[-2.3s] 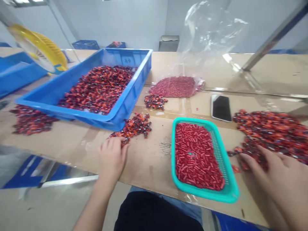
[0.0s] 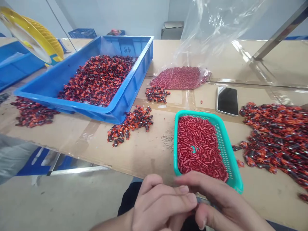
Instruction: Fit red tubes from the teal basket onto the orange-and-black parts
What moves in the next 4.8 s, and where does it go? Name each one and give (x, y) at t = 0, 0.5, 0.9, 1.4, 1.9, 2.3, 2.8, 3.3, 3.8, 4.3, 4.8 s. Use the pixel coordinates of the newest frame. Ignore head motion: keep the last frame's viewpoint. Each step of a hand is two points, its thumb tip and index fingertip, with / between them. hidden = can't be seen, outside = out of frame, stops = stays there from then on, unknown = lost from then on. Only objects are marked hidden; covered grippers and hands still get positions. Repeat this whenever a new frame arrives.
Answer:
orange-and-black part: hidden hidden (133, 141) (157, 160) (183, 180) (189, 191) (195, 204) (220, 187) (240, 173) hidden hidden
orange-and-black part: hidden hidden hidden hidden hidden hidden (184, 132) (184, 132) (188, 136) (191, 141) (195, 147)
left hand: (186, 198)/(192, 198) (142, 144)/(140, 143) (135, 141)/(136, 139) (157, 164)/(153, 159) (181, 183)/(180, 181) (190, 194)/(179, 198) (193, 197)/(170, 220) (197, 210)/(200, 213) (176, 139)/(186, 139) (183, 133)/(184, 137) (187, 143)/(194, 144)

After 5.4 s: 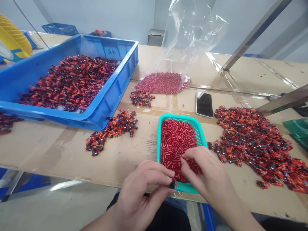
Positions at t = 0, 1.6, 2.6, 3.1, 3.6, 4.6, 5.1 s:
orange-and-black part: (172, 184) (228, 148) hidden hidden hidden hidden hidden
orange-and-black part: hidden hidden (152, 161) (169, 186) (181, 213) hidden hidden
orange-and-black part: hidden hidden hidden hidden hidden (152, 151) (161, 178)
left hand: (168, 185)/(173, 186) (138, 138)/(134, 137) (151, 165)/(151, 164) (157, 184)/(165, 201) (169, 212)/(183, 198) (154, 156)/(152, 145) (170, 186)/(154, 181)
right hand: (184, 160)/(183, 163) (223, 148)/(228, 151) (179, 157)/(175, 158) (174, 186)/(174, 190) (178, 220)/(163, 216) (180, 153)/(179, 156) (180, 176)/(184, 177)

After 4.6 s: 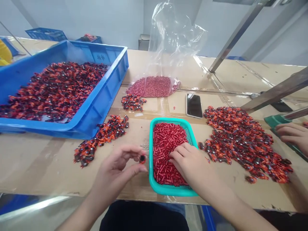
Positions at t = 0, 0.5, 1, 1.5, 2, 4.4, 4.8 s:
orange-and-black part: (142, 158) (151, 187) (159, 193) hidden hidden hidden hidden
left hand: (145, 163)/(142, 152) (161, 194)/(144, 190) (153, 195)/(158, 204) (159, 222)/outside (127, 134)/(128, 136) (120, 126)/(125, 126) (129, 144)/(133, 146)
right hand: (173, 156)/(173, 160) (171, 182)/(174, 183) (163, 200)/(167, 205) (162, 221)/(154, 214) (212, 142)/(216, 141) unknown

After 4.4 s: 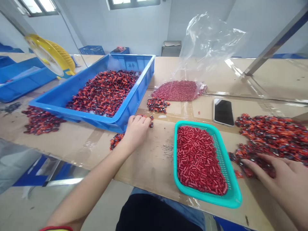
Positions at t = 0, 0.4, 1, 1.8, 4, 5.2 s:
orange-and-black part: hidden (160, 146) (179, 174) hidden hidden hidden
left hand: (146, 124)/(150, 124) (158, 139)/(161, 141) (183, 181)/(175, 175) (176, 190)/(186, 189) (154, 128)/(154, 127) (174, 178)/(174, 172)

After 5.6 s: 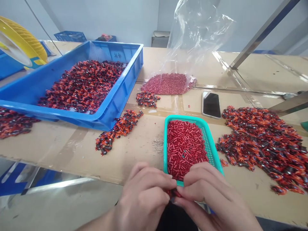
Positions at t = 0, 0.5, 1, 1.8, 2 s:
orange-and-black part: hidden hidden hidden (150, 153) (156, 165)
left hand: (166, 188)/(169, 209) (174, 208)/(199, 209) (149, 118)/(148, 112) (155, 155)/(153, 151) (161, 171)/(158, 163)
right hand: (178, 190)/(186, 203) (178, 215)/(162, 202) (238, 143)/(243, 143) (185, 150)/(187, 156) (185, 166)/(184, 168)

